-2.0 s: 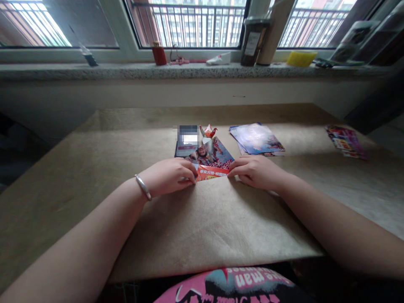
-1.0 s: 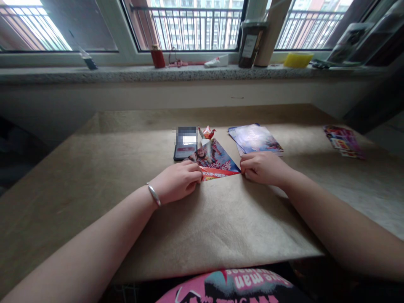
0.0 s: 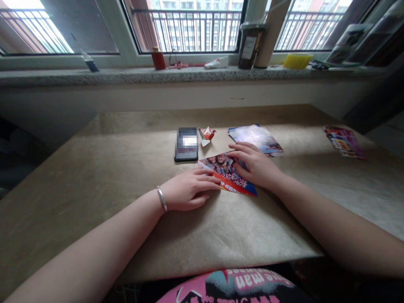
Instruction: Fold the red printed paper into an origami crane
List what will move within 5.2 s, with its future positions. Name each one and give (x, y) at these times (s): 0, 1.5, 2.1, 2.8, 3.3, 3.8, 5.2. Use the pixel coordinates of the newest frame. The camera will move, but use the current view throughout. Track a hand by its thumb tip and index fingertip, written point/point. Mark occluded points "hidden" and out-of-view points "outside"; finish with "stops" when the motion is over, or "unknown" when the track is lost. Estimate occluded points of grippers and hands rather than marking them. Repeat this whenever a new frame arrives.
red and blue printed paper: (227, 173) (224, 170) (225, 167) (221, 166) (226, 165) (226, 165) (230, 165)
left hand: (206, 196)/(223, 191) (211, 191)/(211, 181) (212, 185)/(214, 178) (208, 187)/(207, 185) (207, 185)/(211, 184) (204, 187)/(215, 173) (205, 188)/(214, 181)
right hand: (237, 165)/(227, 156) (234, 175)/(232, 173) (235, 194)/(223, 173) (236, 180)/(232, 183) (235, 172)/(237, 176) (233, 166)/(237, 169) (236, 163)/(242, 164)

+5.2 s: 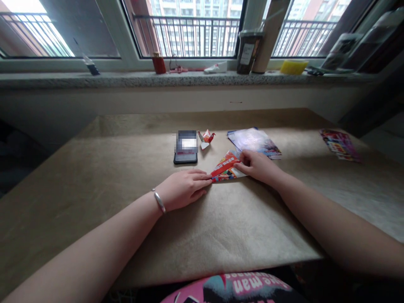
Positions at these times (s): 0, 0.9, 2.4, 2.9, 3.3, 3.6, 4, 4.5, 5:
red and blue printed paper: (229, 167) (224, 171) (220, 170) (221, 170) (224, 167) stops
left hand: (205, 190)/(214, 184) (205, 187)/(215, 184) (209, 186)/(213, 184) (208, 185)/(211, 185) (205, 187)/(210, 186) (205, 187)/(211, 186) (207, 187)/(210, 186) (207, 186)/(205, 187) (200, 186)/(206, 187)
right hand: (235, 165)/(241, 167) (219, 173)/(224, 174) (217, 174)/(222, 173) (219, 174)/(223, 173) (215, 178)/(219, 176) stops

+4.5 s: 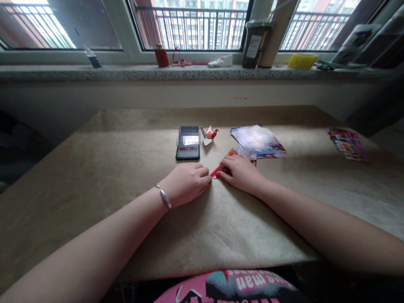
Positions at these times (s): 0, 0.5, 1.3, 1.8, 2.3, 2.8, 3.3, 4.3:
left hand: (209, 183)/(207, 183) (202, 183)/(208, 184) (207, 184)/(213, 182) (207, 183)/(207, 182) (205, 181)/(210, 181) (206, 184)/(213, 182) (206, 183)/(212, 181) (201, 180)/(205, 181)
right hand: (217, 173)/(222, 173) (218, 174)/(224, 174) (218, 173)/(223, 174) (217, 173)/(223, 173) (218, 174)/(223, 173) (220, 177)/(215, 180) (220, 178)/(218, 180) (226, 178)/(221, 180)

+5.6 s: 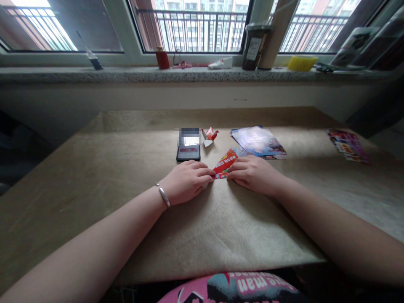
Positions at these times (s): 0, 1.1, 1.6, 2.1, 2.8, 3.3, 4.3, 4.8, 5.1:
right hand: (232, 178)/(228, 180) (236, 176)/(232, 182) (228, 177)/(225, 180) (232, 176)/(229, 179) (237, 176)/(232, 181) (231, 176)/(228, 181) (242, 176)/(237, 181) (247, 176)/(243, 182) (240, 175)/(235, 178)

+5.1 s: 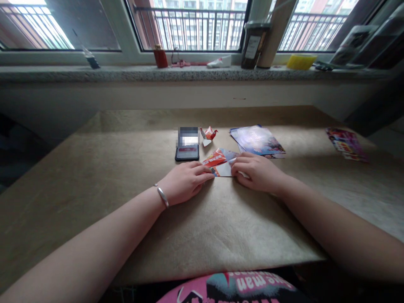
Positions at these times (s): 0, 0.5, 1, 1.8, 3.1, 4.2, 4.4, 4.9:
red and blue printed paper: (222, 163) (222, 163) (222, 163) (218, 171) (219, 169) (226, 177) stops
left hand: (204, 181)/(216, 177) (205, 180)/(216, 177) (203, 177)/(211, 171) (211, 190)/(220, 181) (217, 198)/(215, 169) (216, 193)/(218, 172) (213, 184)/(215, 171) (212, 183)/(211, 162)
right hand: (238, 174)/(233, 178) (237, 176)/(230, 181) (235, 178)/(238, 177) (227, 172)/(224, 158) (235, 164)/(236, 168) (232, 175)/(224, 163) (232, 172)/(222, 166) (232, 175)/(224, 169)

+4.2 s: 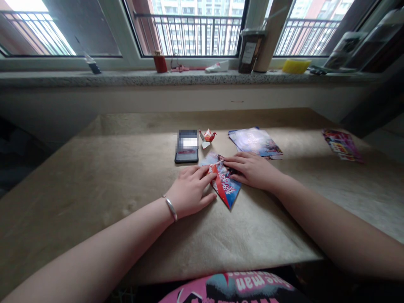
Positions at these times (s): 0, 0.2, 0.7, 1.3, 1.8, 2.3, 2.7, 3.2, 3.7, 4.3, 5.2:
red and blue printed paper: (224, 179) (224, 179) (224, 179) (228, 181) (230, 185) (230, 185) (228, 180) (225, 175) (223, 174) (223, 174) (216, 166)
left hand: (215, 194)/(217, 175) (212, 186)/(214, 173) (211, 185)/(210, 165) (212, 187)/(216, 174) (215, 192)/(218, 175) (215, 191)/(220, 180) (212, 187)/(220, 178) (211, 183)/(217, 181) (204, 183)/(207, 181) (199, 178)/(194, 180) (192, 178)/(189, 180)
right hand: (230, 177)/(222, 166) (230, 175)/(221, 169) (230, 177)/(222, 172) (231, 176)/(222, 173) (231, 178)/(220, 175) (231, 177)/(221, 176) (233, 175)/(222, 170) (233, 170)/(227, 162) (233, 175)/(227, 173) (250, 176)/(234, 174) (240, 174)/(237, 178)

